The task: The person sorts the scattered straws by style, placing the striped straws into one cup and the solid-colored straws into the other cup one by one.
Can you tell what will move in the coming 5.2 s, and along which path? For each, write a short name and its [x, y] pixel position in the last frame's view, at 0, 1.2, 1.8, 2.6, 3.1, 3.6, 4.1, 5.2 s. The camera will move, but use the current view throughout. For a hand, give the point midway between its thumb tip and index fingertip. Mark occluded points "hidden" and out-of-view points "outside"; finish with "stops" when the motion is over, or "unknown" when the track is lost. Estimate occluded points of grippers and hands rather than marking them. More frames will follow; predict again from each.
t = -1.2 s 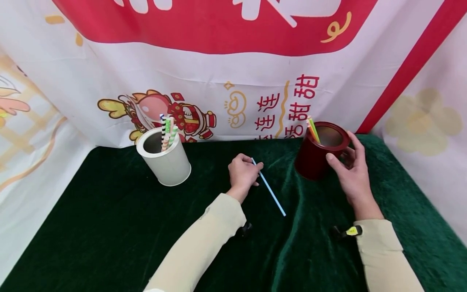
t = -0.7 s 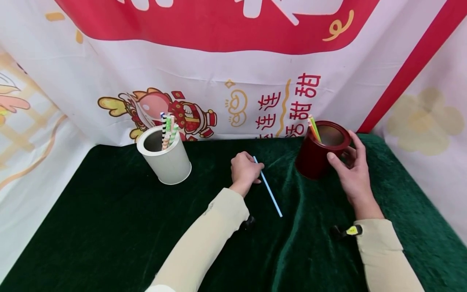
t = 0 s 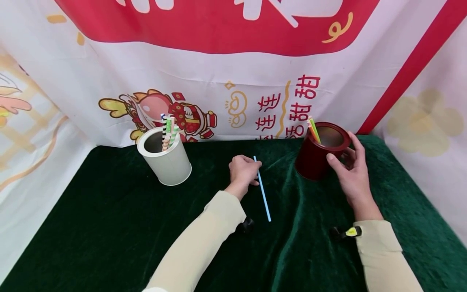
light blue straw: [262, 188] [265, 162] [271, 137] [296, 116] [302, 122] [310, 129] [316, 138] [319, 143]
left hand: [255, 163] [248, 136] [247, 114] [276, 104] [285, 107] [296, 111] [302, 121] [307, 129]

